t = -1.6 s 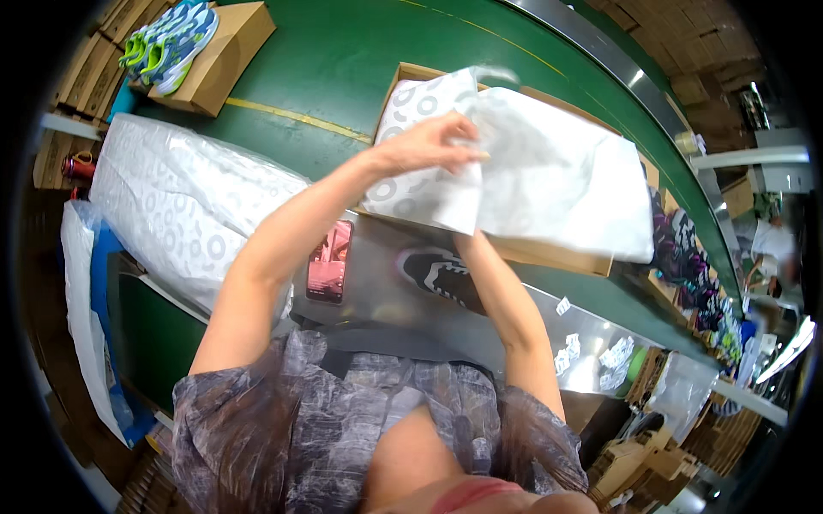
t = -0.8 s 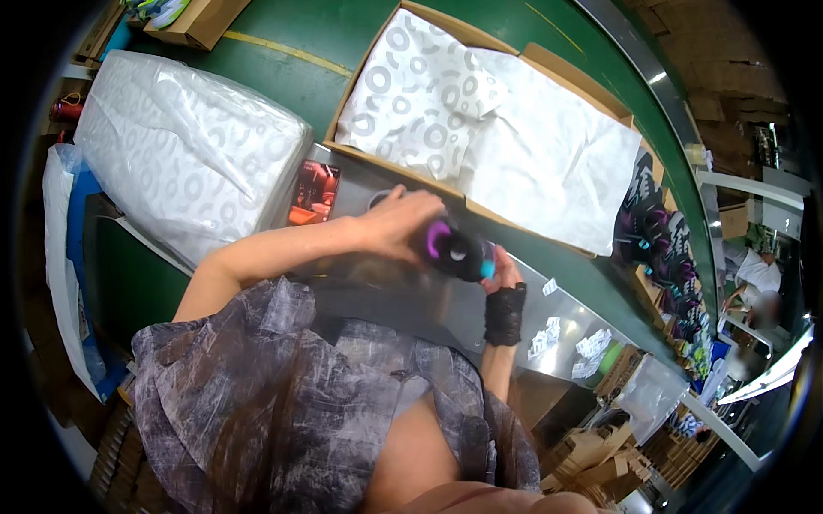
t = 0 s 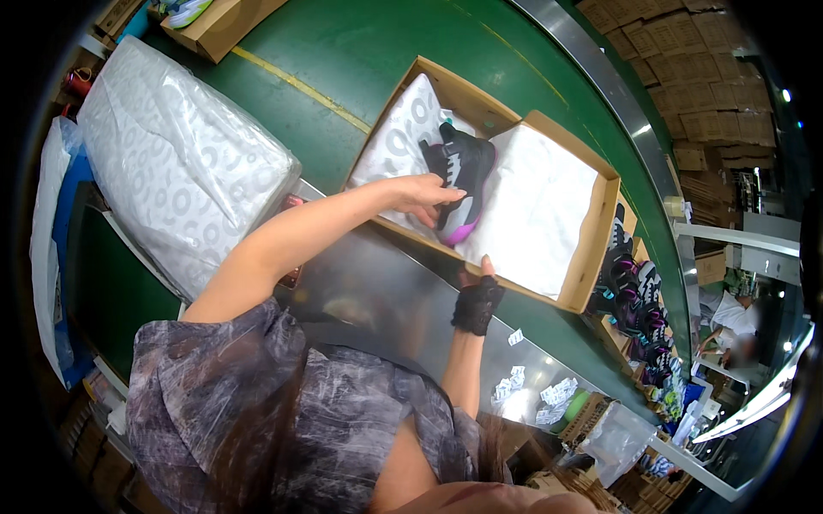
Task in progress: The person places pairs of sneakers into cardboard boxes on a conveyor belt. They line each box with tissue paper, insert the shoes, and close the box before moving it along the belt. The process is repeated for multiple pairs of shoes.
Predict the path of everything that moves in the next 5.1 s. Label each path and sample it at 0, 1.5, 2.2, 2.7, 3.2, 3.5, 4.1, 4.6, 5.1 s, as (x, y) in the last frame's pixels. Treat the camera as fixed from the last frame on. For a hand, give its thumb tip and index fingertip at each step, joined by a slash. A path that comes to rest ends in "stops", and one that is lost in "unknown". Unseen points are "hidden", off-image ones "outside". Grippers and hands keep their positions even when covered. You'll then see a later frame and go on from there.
brown cardboard shoebox: (482, 186) (79, 327) (123, 416) hidden hidden hidden hidden hidden hidden
brown cardboard shoebox: (615, 263) (615, 263) (615, 263) (615, 263) (615, 263) (615, 263) (554, 232) (509, 233) (497, 220)
black and purple sneaker: hidden (590, 252) (590, 252) (592, 246) (453, 263) (384, 318) stops
black and purple sneaker: hidden (613, 265) (613, 265) (618, 256) (514, 275) (425, 303) (417, 294) stops
small white desiccant packet: hidden (497, 246) (438, 298) (394, 288) (394, 207) (430, 263) (491, 244) (419, 237) hidden
left hand: (460, 185)/(446, 193) (83, 348)/(100, 318) (432, 292)/(428, 303) (390, 283)/(388, 289) (386, 211)/(394, 217) (428, 250)/(420, 253) (479, 252)/(489, 234) (360, 205)/(362, 192) (194, 197)/(190, 198)
right hand: (475, 268)/(481, 264) (497, 261)/(500, 250) (450, 307)/(460, 298) (599, 262)/(607, 263) (495, 350)/(512, 336) (453, 334)/(454, 325) (537, 307)/(574, 287) (504, 324)/(505, 307) (447, 248)/(452, 235)

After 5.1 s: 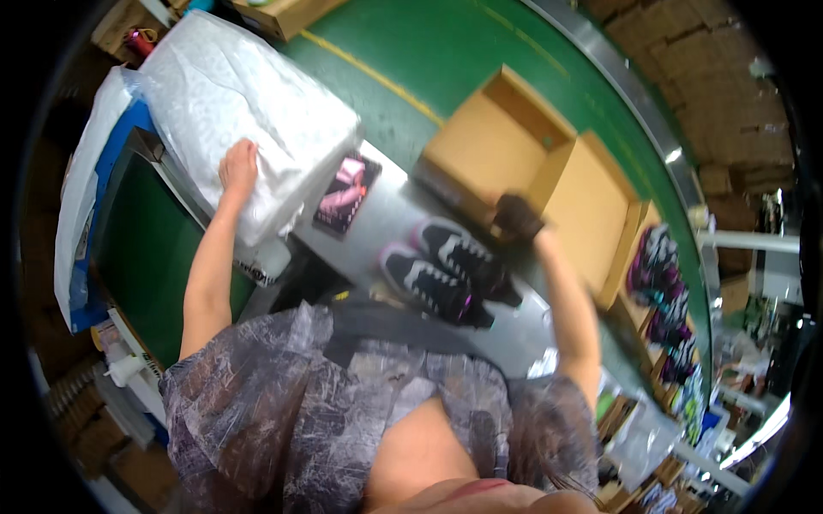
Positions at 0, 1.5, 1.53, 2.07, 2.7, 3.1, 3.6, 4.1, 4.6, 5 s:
brown cardboard shoebox: (534, 186) (465, 212) (465, 212) (465, 212) (465, 212) (465, 212) (465, 212) (465, 212) (480, 124) (508, 120)
white patterned tissue sheet: (251, 128) (534, 141) (540, 149) (524, 133) (544, 168) (535, 131) (513, 120) (499, 134) stops
black and purple sneaker: (435, 288) (435, 288) (435, 288) (453, 255) (485, 197) (466, 119) hidden hidden hidden hidden
black and purple sneaker: (465, 262) (465, 262) (465, 262) (465, 262) (465, 262) (465, 262) (465, 262) (453, 263) (457, 107) hidden
left hand: (254, 148)/(249, 150) (461, 144)/(471, 113) (454, 137)/(461, 103) (445, 123)/(422, 126) (412, 100)/(408, 102) (402, 100)/(407, 86) (467, 130)/(470, 111) (466, 212)/(471, 187) (447, 125)/(445, 106) (469, 113)/(468, 119)
right hand: (488, 212)/(492, 203) (518, 226)/(534, 205) (517, 226)/(532, 206) (485, 236)/(498, 226) (509, 252)/(509, 249) (476, 129)/(476, 140) (469, 177)/(489, 158) (514, 281)/(510, 277) (528, 217)/(515, 212) (524, 210)/(529, 206)

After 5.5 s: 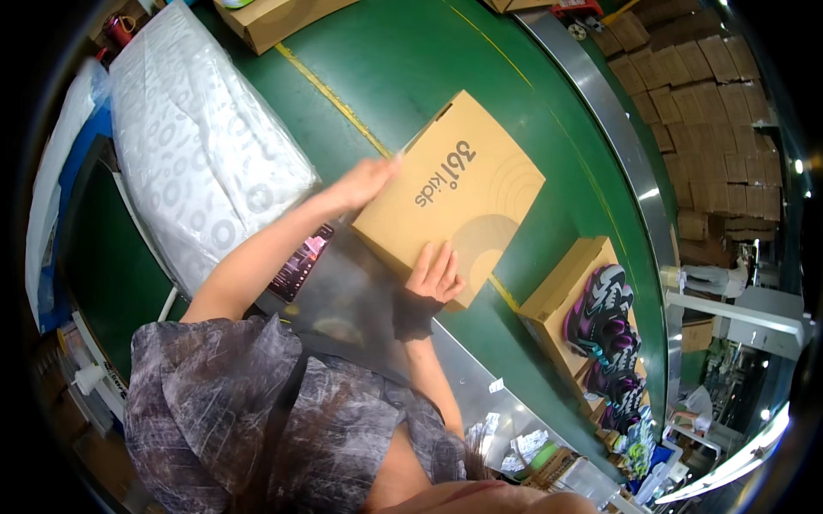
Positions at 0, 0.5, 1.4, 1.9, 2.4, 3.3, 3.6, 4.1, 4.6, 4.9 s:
brown cardboard shoebox: (450, 199) (453, 208) (91, 263) (77, 320) (66, 319) hidden hidden hidden hidden hidden
brown cardboard shoebox: (575, 302) (575, 302) (575, 302) (575, 302) (575, 302) (575, 302) (575, 302) (574, 279) (542, 263) (513, 259)
black and purple sneaker: (594, 312) (594, 312) (594, 312) (594, 312) (594, 312) (592, 292) (525, 324) (389, 357) stops
black and purple sneaker: (619, 315) (619, 315) (619, 315) (619, 315) (619, 315) (620, 312) (565, 331) (416, 331) stops
left hand: (396, 156)/(399, 164) (414, 188)/(407, 192) (64, 322)/(87, 279) (78, 354)/(98, 314) (306, 268)/(317, 262) (316, 303)/(317, 295) (372, 277)/(368, 261) (462, 331)/(429, 324) (467, 316)/(475, 284) (429, 282)/(425, 264)
right hand: (422, 277)/(433, 245) (426, 287)/(438, 257) (421, 311)/(442, 295) (444, 294)/(466, 282) (427, 328)/(445, 319) (586, 307)/(596, 295) (535, 375)/(549, 359) (509, 308)/(528, 288) (554, 366)/(570, 354) (481, 381)/(492, 377)

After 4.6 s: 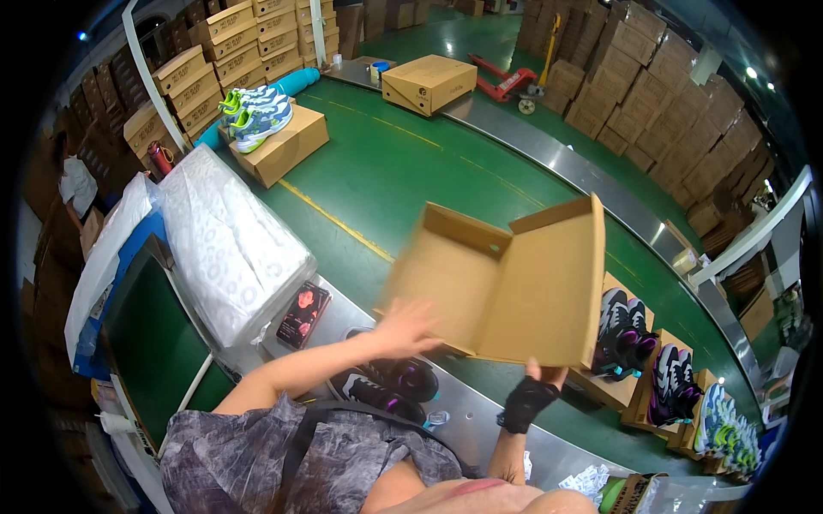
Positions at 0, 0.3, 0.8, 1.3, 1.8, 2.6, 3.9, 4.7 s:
brown cardboard shoebox: (495, 283) (482, 298) (482, 298) (489, 281) (489, 292) (489, 292) (489, 292) (460, 252)
white patterned tissue sheet: hidden hidden hidden (202, 248) (380, 208) (484, 264) (479, 262) (471, 251)
black and purple sneaker: (382, 400) (382, 400) (382, 400) (382, 400) (382, 400) (382, 400) (440, 260) hidden
small white desiccant packet: (505, 420) (502, 423) (473, 355) (399, 266) hidden hidden hidden hidden
left hand: (433, 341)/(435, 314) (392, 318)/(390, 307) (238, 279)/(233, 275) (180, 226)/(182, 231) (426, 228)/(429, 214) (355, 220)/(342, 226) (366, 262)/(368, 253) (409, 309)/(412, 291)
right hand: (531, 362)/(551, 348) (495, 427)/(506, 419) (477, 365)/(490, 352) (425, 326)/(415, 310) (459, 274)/(452, 279) (641, 372)/(663, 375) (429, 285)/(434, 276) (480, 369)/(490, 368)

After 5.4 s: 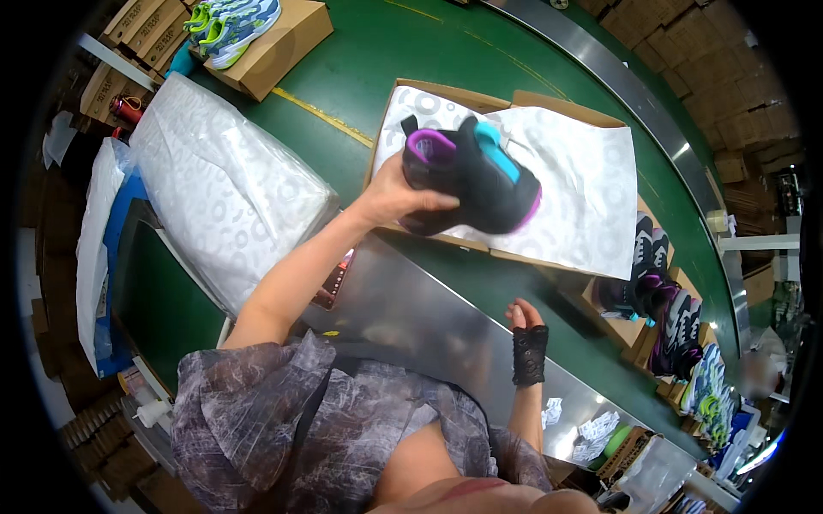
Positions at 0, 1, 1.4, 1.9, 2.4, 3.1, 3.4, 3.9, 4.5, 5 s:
brown cardboard shoebox: (495, 173) (445, 168) (453, 177) (278, 190) (135, 315) (130, 354) stops
brown cardboard shoebox: (624, 289) (624, 289) (624, 289) (624, 289) (624, 289) (624, 289) (610, 257) (531, 264) (497, 309) (497, 309)
black and purple sneaker: (624, 276) (624, 276) (624, 276) (619, 255) (616, 255) (435, 372) stops
black and purple sneaker: (653, 267) (653, 267) (653, 267) (650, 230) (649, 230) (444, 334) stops
small white desiccant packet: hidden hidden hidden hidden hidden hidden hidden hidden (553, 422) (571, 358)
left hand: (451, 200)/(449, 154) (394, 165)/(389, 167) (384, 133)/(413, 149) (186, 181)/(238, 166) (138, 339)/(164, 313) (475, 338)/(459, 323) (496, 336)/(487, 301) (467, 292)/(459, 274) (260, 238)/(255, 229) (244, 227)/(240, 227)
right hand: (517, 308)/(517, 300) (494, 254)/(483, 215) (554, 222)/(563, 171) (621, 280)/(645, 263) (622, 276)/(633, 266) (508, 354)/(517, 339) (572, 299)/(601, 275) (586, 392)/(591, 386) (548, 419)/(558, 414) (564, 360)/(583, 348)

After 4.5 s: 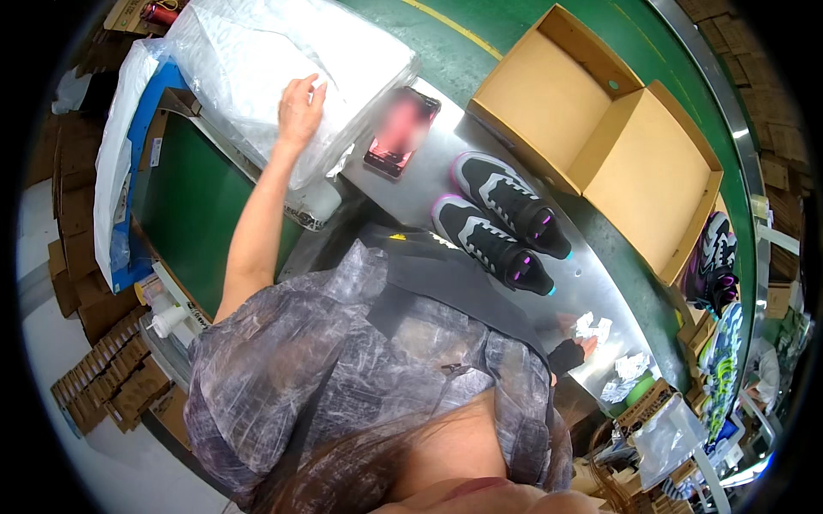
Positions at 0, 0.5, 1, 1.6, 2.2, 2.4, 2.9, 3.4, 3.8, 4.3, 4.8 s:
brown cardboard shoebox: (601, 141) (601, 141) (601, 141) (601, 141) (601, 141) (601, 141) (601, 141) (601, 141) (593, 94) (596, 88) (596, 88)
white patterned tissue sheet: hidden (296, 88) (417, 29) (593, 105) (628, 136) (613, 145) (625, 139) (641, 100) (604, 102) (605, 96) (605, 96)
black and purple sneaker: (491, 245) (491, 245) (491, 245) (491, 245) (491, 245) (491, 245) (574, 154) (527, 115) hidden hidden hidden
black and purple sneaker: (511, 203) (511, 203) (511, 203) (511, 203) (511, 203) (511, 203) (511, 203) (511, 203) (511, 203) (533, 202) (550, 93)
small white desiccant packet: (594, 334) (636, 247) hidden hidden hidden hidden hidden hidden hidden hidden hidden
left hand: (328, 86)/(323, 79) (308, 79)/(302, 82) outside (518, 103)/(531, 58) (483, 36)/(475, 46) (474, 37)/(473, 39) (469, 18)/(467, 16) (579, 45)/(578, 52) (549, 125)/(561, 91) (528, 201)/(547, 161) (535, 96)/(544, 67)
right hand: (591, 330)/(599, 327) (630, 248)/(649, 239) (511, 131)/(556, 36) (731, 280)/(735, 289) (662, 256)/(684, 244) (613, 272)/(627, 264) (602, 225)/(600, 214) (519, 102)/(526, 104) (621, 190)/(640, 176) (556, 253)/(558, 246) (563, 216)/(564, 203)

